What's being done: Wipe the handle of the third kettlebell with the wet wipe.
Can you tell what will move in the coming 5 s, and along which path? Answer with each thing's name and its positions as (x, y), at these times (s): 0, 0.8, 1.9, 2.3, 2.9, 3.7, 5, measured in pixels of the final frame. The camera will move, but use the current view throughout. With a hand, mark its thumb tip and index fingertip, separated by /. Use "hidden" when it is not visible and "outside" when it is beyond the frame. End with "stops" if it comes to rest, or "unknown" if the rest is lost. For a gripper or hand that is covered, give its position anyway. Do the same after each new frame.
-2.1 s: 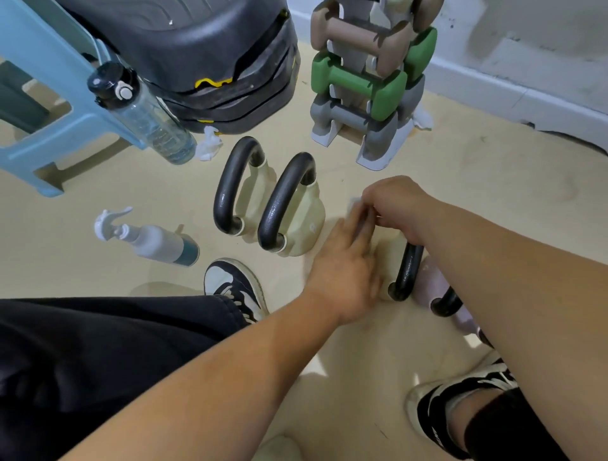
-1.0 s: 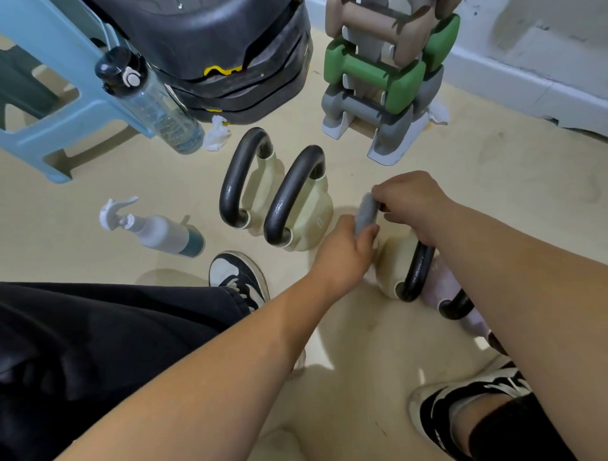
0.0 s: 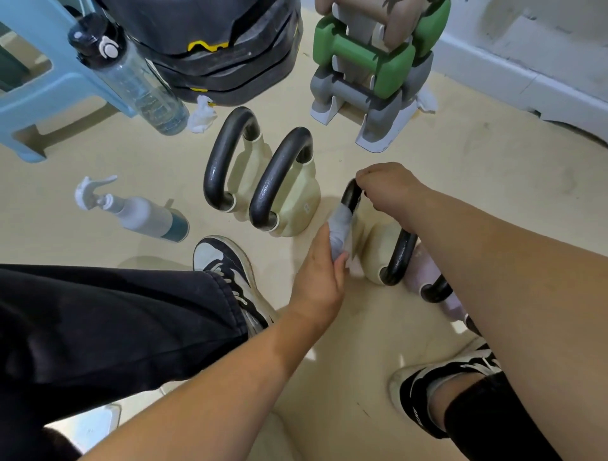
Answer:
white wet wipe: (340, 231) (353, 238) (345, 223) (342, 218) (325, 233) (373, 184) (365, 216)
left hand: (347, 253)/(335, 224) (353, 190)/(357, 190) (362, 190)/(366, 196) (340, 251)/(335, 210) (327, 240)/(344, 242) (365, 204)/(368, 190) (354, 184)/(364, 186)
right hand: (363, 179)/(358, 185) (400, 156)/(408, 176) (398, 136)/(381, 168) (374, 187)/(372, 184) (346, 188)/(358, 189) (406, 152)/(420, 155) (384, 155)/(373, 177)

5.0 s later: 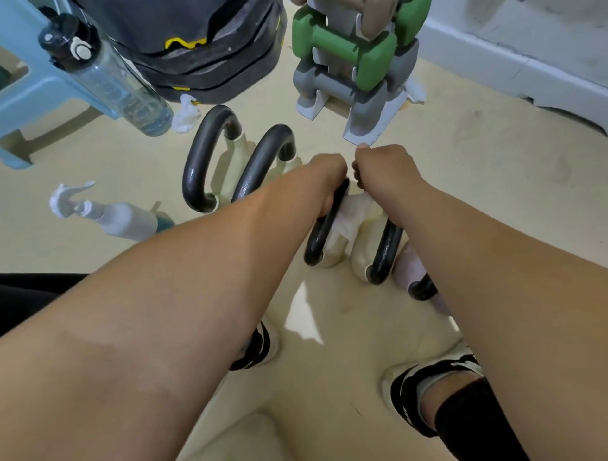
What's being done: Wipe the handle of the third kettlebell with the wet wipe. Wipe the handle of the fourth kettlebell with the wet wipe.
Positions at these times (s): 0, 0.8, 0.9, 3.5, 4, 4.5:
white wet wipe: (350, 214) (342, 255) (340, 248) (403, 220) (397, 238) (410, 229)
left hand: (337, 180)/(348, 182) (330, 209)/(338, 213) (322, 208)/(331, 211) (402, 189)/(399, 202) (396, 246)/(383, 219) (407, 192)/(406, 198)
right hand: (364, 150)/(355, 173) (327, 187)/(330, 180) (324, 187)/(327, 177) (442, 153)/(417, 179) (427, 144)/(401, 173) (435, 152)/(416, 173)

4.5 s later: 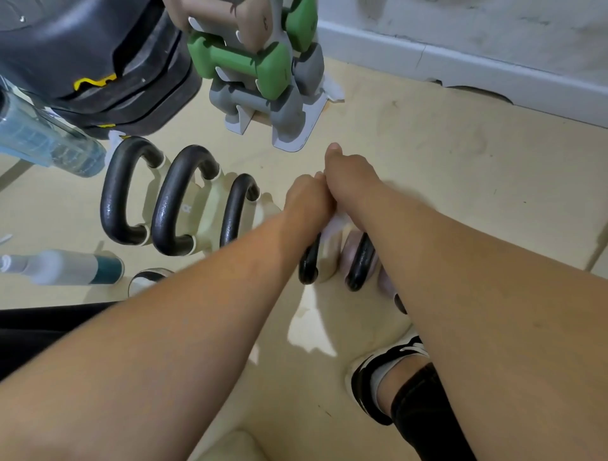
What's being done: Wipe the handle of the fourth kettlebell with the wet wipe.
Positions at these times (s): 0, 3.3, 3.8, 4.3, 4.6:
white wet wipe: (335, 223) (321, 226) (292, 188) (333, 202) hidden
left hand: (324, 188)/(327, 195) (318, 249)/(313, 226) (296, 189)/(284, 149) (273, 229)/(266, 185) (281, 254)/(280, 221)
right hand: (335, 147)/(330, 169) (333, 158)/(332, 169) (331, 163)/(327, 174) (342, 166)/(341, 152) (305, 198)/(303, 190)

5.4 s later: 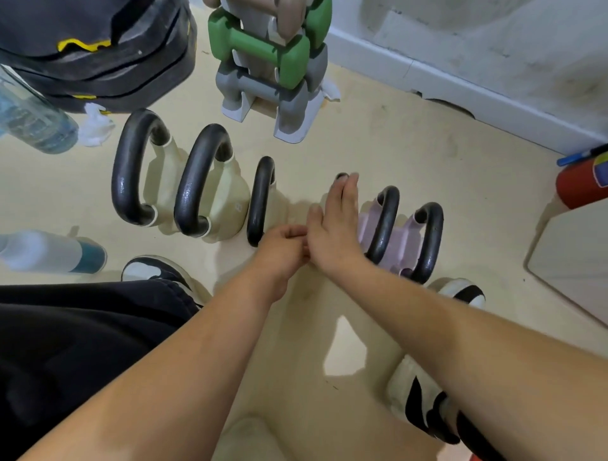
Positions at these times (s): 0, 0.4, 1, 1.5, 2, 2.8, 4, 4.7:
white wet wipe: hidden hidden (347, 245) (369, 234) (401, 202) (401, 203) hidden hidden
left hand: (309, 245)/(313, 237) (305, 242)/(304, 230) (323, 220)/(325, 219) (368, 213)/(364, 212) (418, 234)/(402, 219) (396, 221)/(386, 192) (390, 201)/(379, 194) (390, 199)/(383, 186)
right hand: (319, 203)/(342, 173) (335, 179)/(337, 174) (365, 217)/(344, 216) (397, 194)/(391, 202) (411, 186)/(428, 201) (410, 179)/(408, 189) (409, 147)/(395, 169) (424, 152)/(404, 182)

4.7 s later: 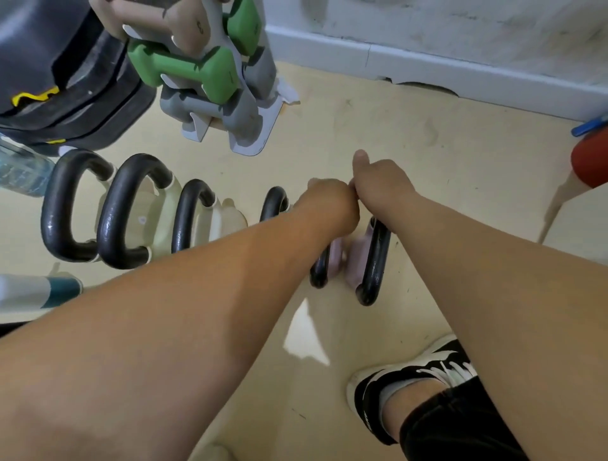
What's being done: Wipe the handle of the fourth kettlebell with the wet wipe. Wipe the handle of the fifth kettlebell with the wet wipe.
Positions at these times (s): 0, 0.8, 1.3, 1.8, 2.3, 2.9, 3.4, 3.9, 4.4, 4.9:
white wet wipe: hidden hidden hidden hidden hidden (333, 254) (380, 268) (398, 200) (376, 215) (369, 262)
left hand: (334, 208)/(332, 193) (334, 230)/(339, 218) (327, 261)/(333, 224) (342, 242)/(341, 228) (329, 242)/(337, 232) (324, 231)/(335, 236) (371, 305)/(380, 272) (384, 225)/(392, 214) (390, 265)/(393, 235) (379, 306)/(382, 284)
right hand: (358, 152)/(350, 187) (361, 159)/(353, 192) (363, 159)/(353, 193) (369, 156)/(354, 194) (374, 183)/(373, 213) (387, 206)/(377, 208) (385, 212)/(377, 215) (403, 206)/(382, 207) (411, 198)/(383, 209) (412, 203)/(392, 211)

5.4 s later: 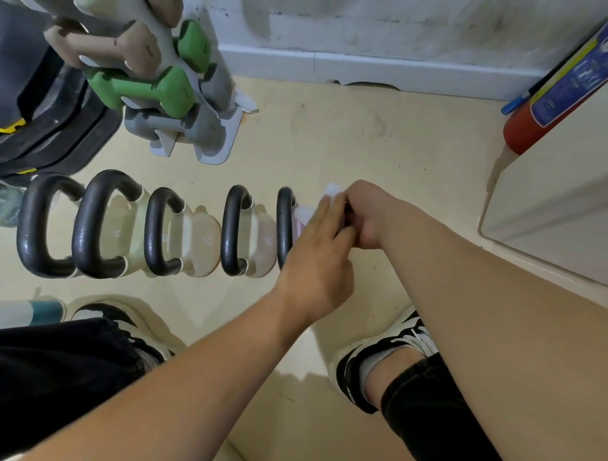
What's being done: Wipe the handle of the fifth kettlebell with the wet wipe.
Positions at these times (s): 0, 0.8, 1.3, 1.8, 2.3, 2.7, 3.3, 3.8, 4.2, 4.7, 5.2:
white wet wipe: (323, 202) (332, 192) (327, 204) (332, 202) (330, 202) (325, 266) (331, 188) (327, 222) (318, 195) (320, 221) hidden
left hand: (330, 257)/(346, 243) (292, 249)/(307, 249) (268, 253)/(284, 255) (276, 257)/(292, 263) (280, 276)/(295, 279) (275, 303)/(293, 308) (274, 281)/(292, 285) (269, 273)/(286, 277) (265, 273)/(283, 276) (268, 275)/(284, 280) (271, 276)/(289, 282)
right hand: (342, 203)/(328, 203) (332, 196)/(334, 199) (314, 217)/(346, 188) (318, 247)/(329, 212) (327, 209)/(340, 202) (319, 280)/(348, 248) (326, 202)/(345, 182) (310, 277)/(314, 248) (318, 202)/(327, 208) (307, 271)/(315, 256) (311, 219)/(328, 229)

